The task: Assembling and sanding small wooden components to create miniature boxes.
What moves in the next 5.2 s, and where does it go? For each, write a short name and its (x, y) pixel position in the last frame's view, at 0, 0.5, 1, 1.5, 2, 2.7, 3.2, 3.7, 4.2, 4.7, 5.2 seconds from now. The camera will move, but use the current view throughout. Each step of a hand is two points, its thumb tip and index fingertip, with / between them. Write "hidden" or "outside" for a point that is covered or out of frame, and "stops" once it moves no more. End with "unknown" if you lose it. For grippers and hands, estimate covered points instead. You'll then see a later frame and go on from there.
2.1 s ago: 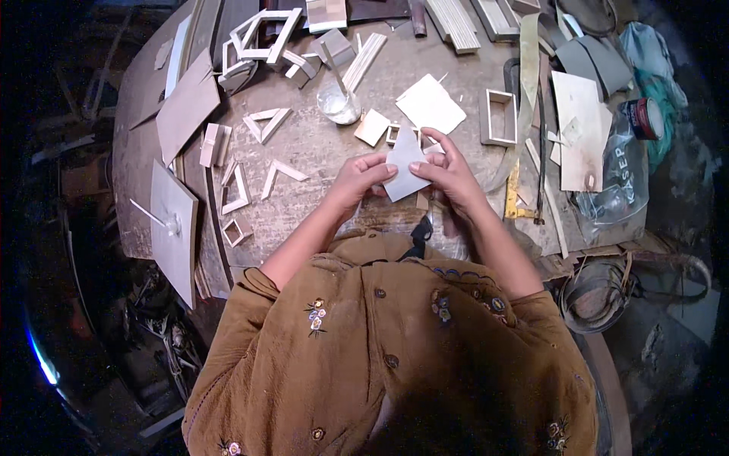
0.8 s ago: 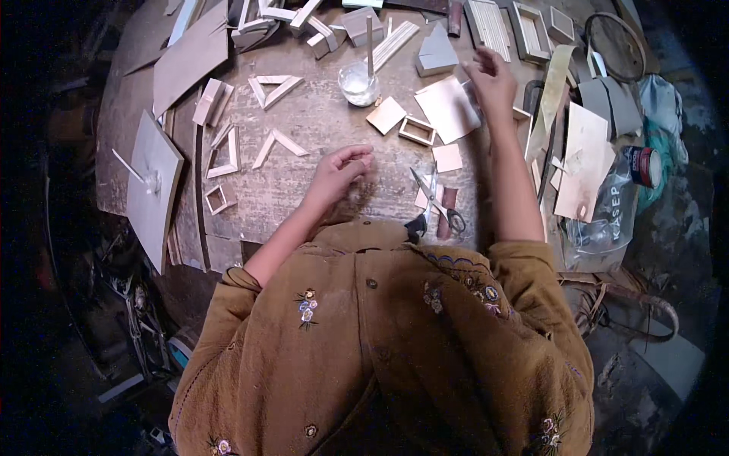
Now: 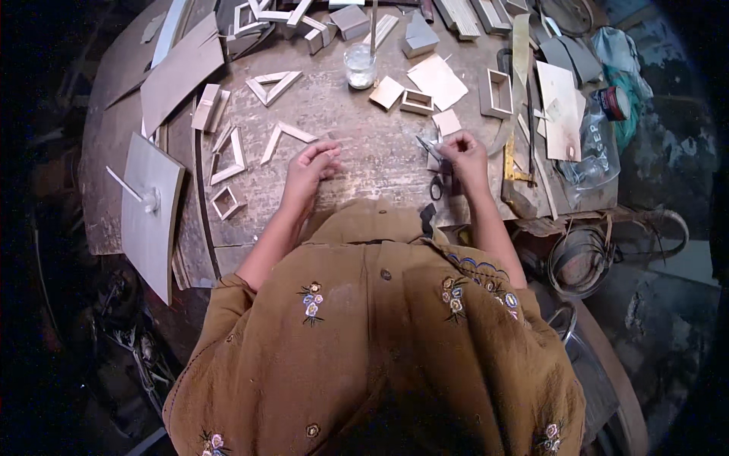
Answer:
brown sandpaper roll: (459, 169) (459, 169) (459, 169) (459, 169) (459, 169) (470, 152) (531, 139) (394, 131) (340, 165) (318, 168) (251, 210)
small open-ended wooden box: (386, 92) (386, 92) (386, 92) (386, 92) (386, 92) (389, 105) (383, 111) (370, 121) (347, 144) (330, 147) (321, 166)
left hand: (332, 151)/(336, 145) (364, 175)/(370, 174) (355, 186)/(356, 190) (323, 160)/(310, 178) (353, 150)/(366, 118) (376, 110)/(390, 92) (376, 113)/(396, 101) (380, 124)/(397, 106) (350, 143)/(366, 114) (342, 150)/(357, 119) (333, 167)/(343, 130)
right hand: (436, 147)/(447, 149) (371, 202)/(367, 176) (366, 207)/(366, 171) (474, 193)/(476, 197) (463, 180)/(480, 159) (456, 167)/(468, 162) (529, 136)/(522, 134) (384, 146)/(398, 111) (372, 154)/(382, 113) (386, 141)/(394, 107) (342, 174)/(340, 139)

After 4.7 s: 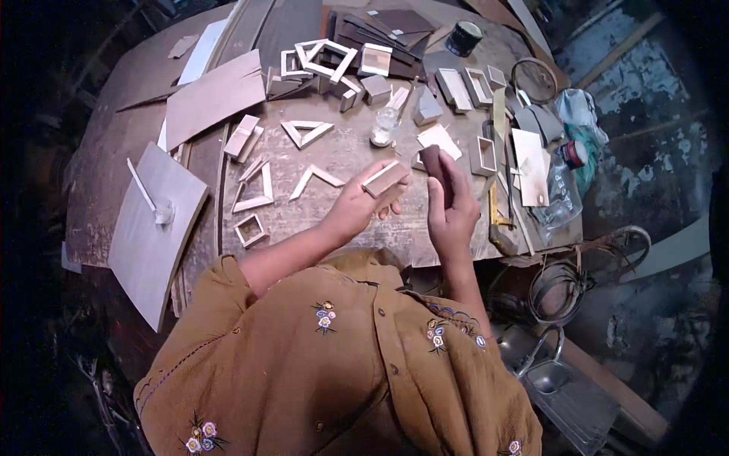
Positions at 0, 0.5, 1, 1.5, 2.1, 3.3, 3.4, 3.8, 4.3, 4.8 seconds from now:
brown sandpaper roll: (436, 171) (410, 184) (388, 200) (387, 186) (410, 190) (388, 209) (383, 207) (366, 210) (360, 199) (394, 179)
small open-ended wooden box: (385, 181) (378, 195) (368, 193) (356, 177) (374, 217) (350, 206) (347, 197) (337, 185) (333, 178) (341, 187)
left hand: (395, 184)/(405, 163) (389, 196)/(396, 170) (380, 196)/(386, 172) (364, 182)/(373, 158) (366, 223)/(387, 187) (362, 233)/(365, 207) (362, 221)/(363, 201) (357, 208)/(350, 197) (353, 198)/(347, 186) (357, 213)/(360, 190)
right hand: (435, 177)/(443, 154) (403, 198)/(411, 169) (384, 215)/(390, 185) (383, 199)/(382, 165) (396, 204)/(402, 178) (383, 224)/(385, 195) (381, 223)/(383, 192) (364, 223)/(366, 186) (358, 212)/(354, 176) (384, 190)/(391, 165)

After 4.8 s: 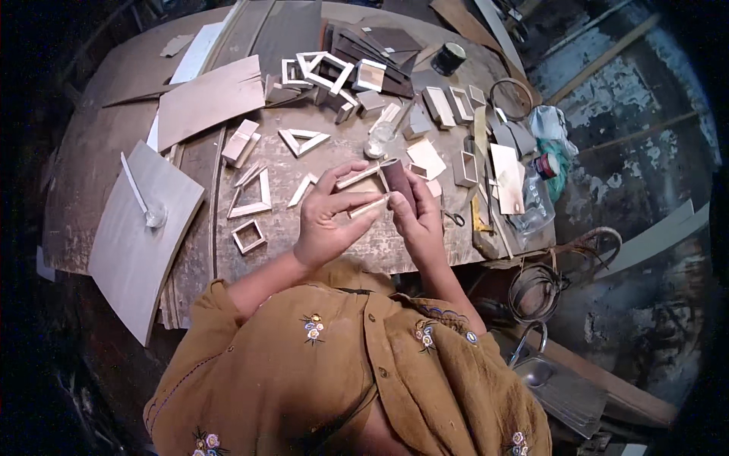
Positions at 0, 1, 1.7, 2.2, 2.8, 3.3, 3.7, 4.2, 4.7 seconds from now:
brown sandpaper roll: (399, 186) (427, 204) (387, 216) (380, 205) (382, 201) (381, 209) (401, 201) (395, 197) (399, 205)
small open-ended wooden box: (364, 189) (388, 218) (371, 226) (364, 214) (372, 214) (373, 223) (364, 198) (365, 212) (365, 212)
left hand: (374, 215)/(378, 193) (372, 239)/(383, 176) (367, 248)/(365, 157) (358, 236)/(363, 154) (361, 230)/(381, 177) (363, 239)/(379, 184) (348, 227)/(363, 168) (343, 234)/(366, 179) (345, 237)/(362, 179)
right hand: (396, 195)/(399, 173) (425, 216)/(434, 187) (392, 229)/(394, 210) (384, 217)/(387, 195) (384, 216)/(384, 189) (388, 224)/(385, 200) (400, 214)/(401, 194) (397, 213)/(397, 194) (396, 227)/(395, 204)

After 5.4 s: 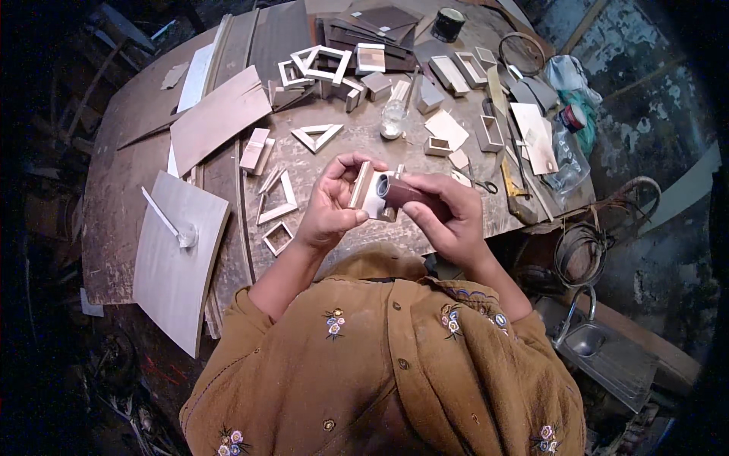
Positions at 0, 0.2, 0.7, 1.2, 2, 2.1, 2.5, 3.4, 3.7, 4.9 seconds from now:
brown sandpaper roll: (408, 196) (395, 209) (407, 173) (401, 178) (397, 201) (386, 217) (389, 196) (395, 197) (388, 209) (386, 183)
small open-ended wooden box: (374, 192) (375, 184) (385, 197) (391, 203) (382, 217) (382, 200) (375, 216) (371, 218) (370, 224) (354, 189)
left hand: (365, 217)/(367, 159) (366, 211)/(367, 155) (384, 220)/(382, 165) (405, 231)/(400, 190) (389, 237)/(404, 197) (389, 233)/(398, 192) (381, 240)/(391, 203) (379, 241)/(392, 200) (374, 246)/(387, 209) (366, 221)/(378, 157)
right hand: (410, 198)/(411, 171) (396, 223)/(395, 192) (406, 184)/(406, 161) (400, 186)/(398, 165) (401, 215)/(395, 195) (395, 227)/(388, 208) (393, 206)/(386, 187) (400, 208)/(398, 178) (391, 216)/(381, 193) (388, 202)/(377, 176)

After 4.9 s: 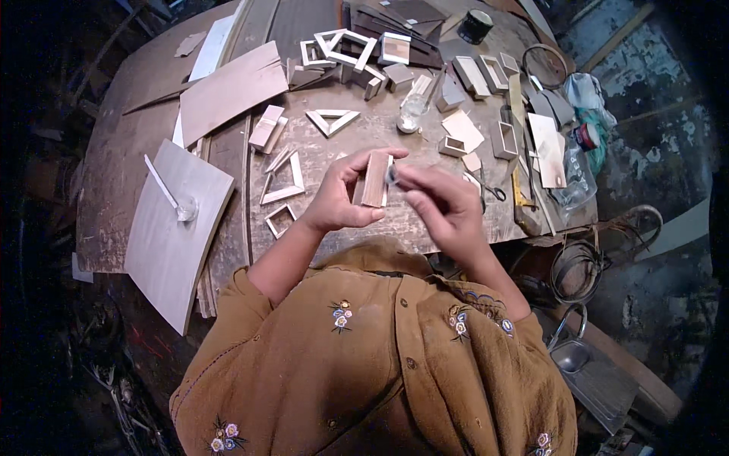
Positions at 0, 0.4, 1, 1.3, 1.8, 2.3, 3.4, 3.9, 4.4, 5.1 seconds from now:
brown sandpaper roll: (408, 179) (396, 204) (414, 159) (412, 160) (393, 168) (391, 168) (387, 151) (388, 167) (424, 162) (395, 186)
small open-ended wooden box: (372, 180) (372, 185) (394, 176) (362, 170) (365, 165) (364, 162) (360, 148) (369, 159) (386, 172) (382, 176)
left hand: (382, 215)/(400, 150) (378, 223)/(399, 164) (402, 206)/(384, 139) (378, 172)/(370, 145) (382, 176)/(375, 148) (356, 168)/(380, 150) (325, 131)/(379, 130) (344, 165)/(387, 148) (388, 207)/(397, 160) (410, 213)/(390, 166)
right hand: (407, 198)/(399, 170) (399, 208)/(392, 185) (405, 175)/(411, 145) (405, 167)/(409, 142) (389, 178)/(389, 151) (387, 176)/(384, 154) (385, 158)/(385, 142) (387, 175)/(390, 152) (423, 171)/(425, 156) (397, 191)/(397, 179)

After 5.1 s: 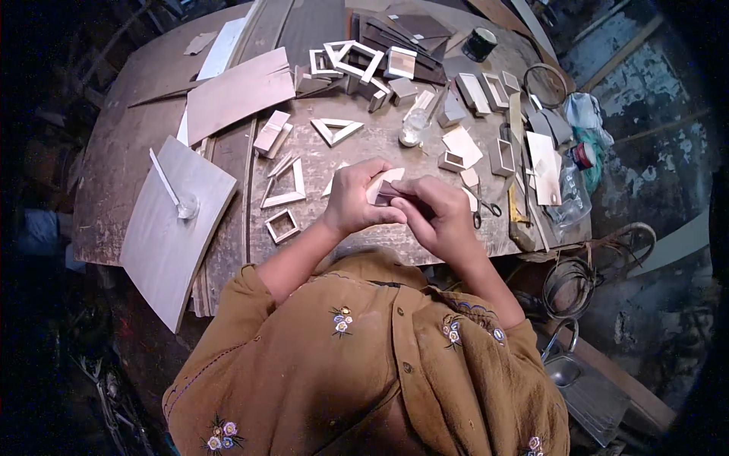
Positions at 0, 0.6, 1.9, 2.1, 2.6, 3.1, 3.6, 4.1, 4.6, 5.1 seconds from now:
brown sandpaper roll: (396, 196) (395, 176) (432, 165) (395, 193) (399, 182) (408, 170) (407, 198) (465, 198) (467, 198) (480, 198)
small open-ended wooden box: (384, 186) (376, 168) (381, 183) (378, 174) (369, 178) (373, 172) (390, 190) (416, 214) (448, 195) (456, 193)
left hand: (410, 223)/(392, 177) (354, 158)/(387, 153) (366, 161)/(396, 173) (358, 159)/(389, 165) (343, 156)/(382, 159) (339, 152)/(380, 148) (372, 173)/(407, 181) (415, 172)/(430, 199) (457, 185)/(454, 178) (463, 163)/(466, 180)
right hand: (398, 201)/(398, 189) (397, 183)/(401, 166) (423, 170)/(426, 154) (393, 199)/(396, 188) (397, 191)/(399, 179) (404, 177)/(407, 166) (406, 207)/(414, 190) (450, 209)/(463, 185) (457, 199)/(464, 189) (477, 205)/(482, 192)

